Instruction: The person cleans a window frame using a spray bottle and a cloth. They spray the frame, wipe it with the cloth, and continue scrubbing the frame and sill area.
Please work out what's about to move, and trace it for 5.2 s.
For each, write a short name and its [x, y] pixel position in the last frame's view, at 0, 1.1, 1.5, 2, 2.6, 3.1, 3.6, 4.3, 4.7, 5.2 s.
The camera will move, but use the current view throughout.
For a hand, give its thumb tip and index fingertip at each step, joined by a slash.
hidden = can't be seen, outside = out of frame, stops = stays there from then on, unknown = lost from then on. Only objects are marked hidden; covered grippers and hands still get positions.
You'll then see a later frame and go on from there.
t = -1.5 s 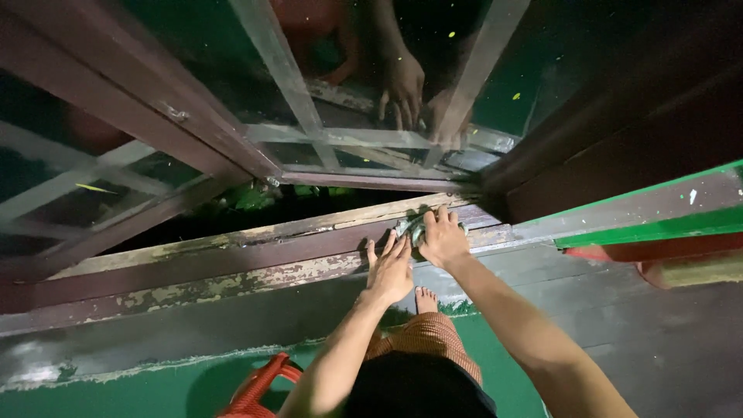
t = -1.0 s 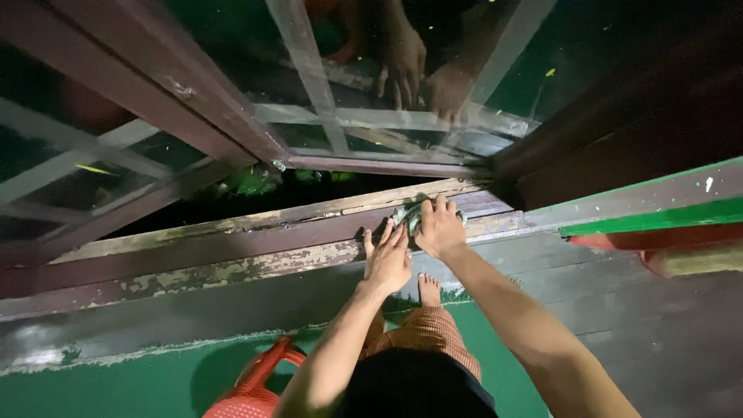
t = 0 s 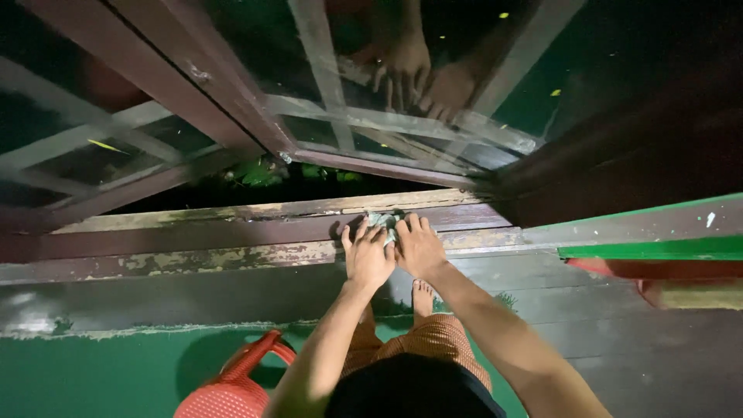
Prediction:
green and white cloth: [384, 225] [387, 224] [415, 216] [467, 211] [447, 211] [451, 216] [427, 224] [436, 225] [403, 231] [467, 221]
left hand: [390, 244]/[386, 230] [386, 242]/[385, 232] [412, 236]/[413, 227] [456, 228]/[456, 220] [444, 231]/[441, 220] [444, 238]/[440, 229] [420, 242]/[422, 229] [433, 238]/[431, 230] [395, 244]/[396, 232] [462, 238]/[461, 230]
right hand: [396, 250]/[402, 235] [403, 253]/[400, 236] [425, 252]/[424, 232] [463, 231]/[464, 210] [450, 235]/[448, 211] [455, 237]/[451, 219] [441, 248]/[438, 230] [447, 244]/[447, 230] [418, 250]/[415, 234] [480, 241]/[478, 224]

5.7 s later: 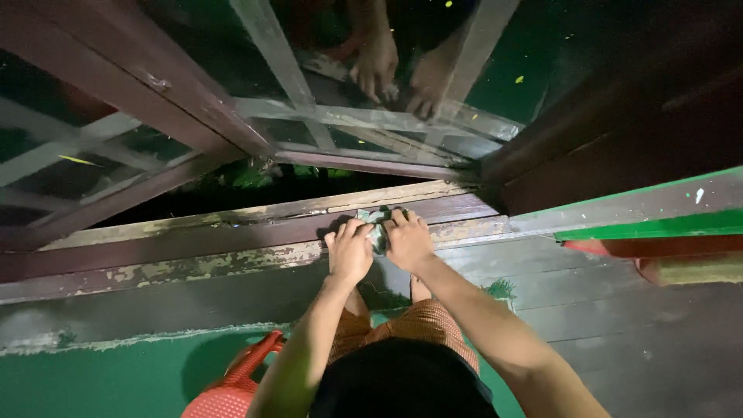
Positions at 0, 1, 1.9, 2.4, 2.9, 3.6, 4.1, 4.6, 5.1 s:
green and white cloth: [375, 226] [373, 226] [438, 224] [497, 225] [437, 250] [460, 235] [476, 224] [435, 226] [481, 220]
left hand: [368, 243]/[371, 229] [366, 244]/[368, 230] [420, 255]/[430, 231] [488, 252]/[499, 232] [425, 252]/[432, 235] [449, 222]/[455, 211] [457, 242]/[472, 216] [426, 247]/[432, 225] [469, 243]/[483, 218]
right hand: [393, 243]/[391, 231] [386, 255]/[385, 232] [440, 248]/[438, 228] [505, 249]/[500, 230] [443, 251]/[437, 242] [473, 240]/[462, 219] [489, 246]/[482, 222] [452, 246]/[441, 221] [498, 241]/[493, 221]

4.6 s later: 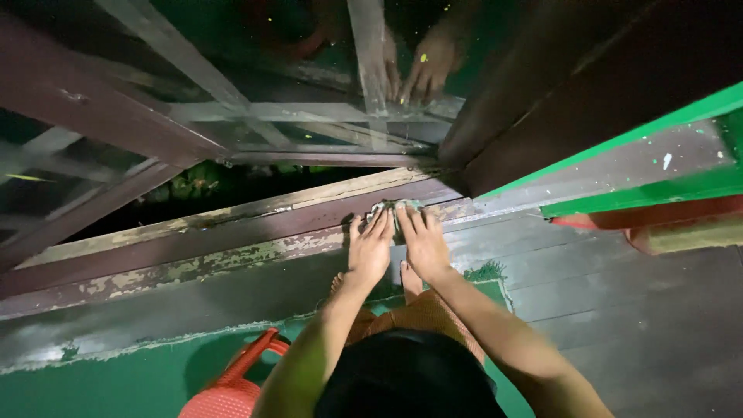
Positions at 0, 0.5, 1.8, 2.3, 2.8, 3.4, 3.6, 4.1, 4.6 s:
green and white cloth: [394, 215] [441, 205] [311, 233] [354, 225] [266, 245] [327, 227] [280, 238] [291, 237] [266, 223]
left hand: [387, 236]/[391, 214] [430, 229]/[442, 203] [314, 270]/[306, 238] [351, 252]/[346, 221] [254, 264]/[255, 240] [316, 251]/[316, 229] [273, 259]/[273, 239] [287, 253]/[288, 235] [257, 238]/[263, 225]
right hand: [412, 233]/[399, 209] [459, 225]/[452, 205] [331, 250]/[318, 244] [376, 244]/[368, 229] [282, 259]/[279, 243] [338, 245]/[336, 229] [293, 252]/[287, 237] [298, 250]/[297, 237] [277, 234]/[274, 230]

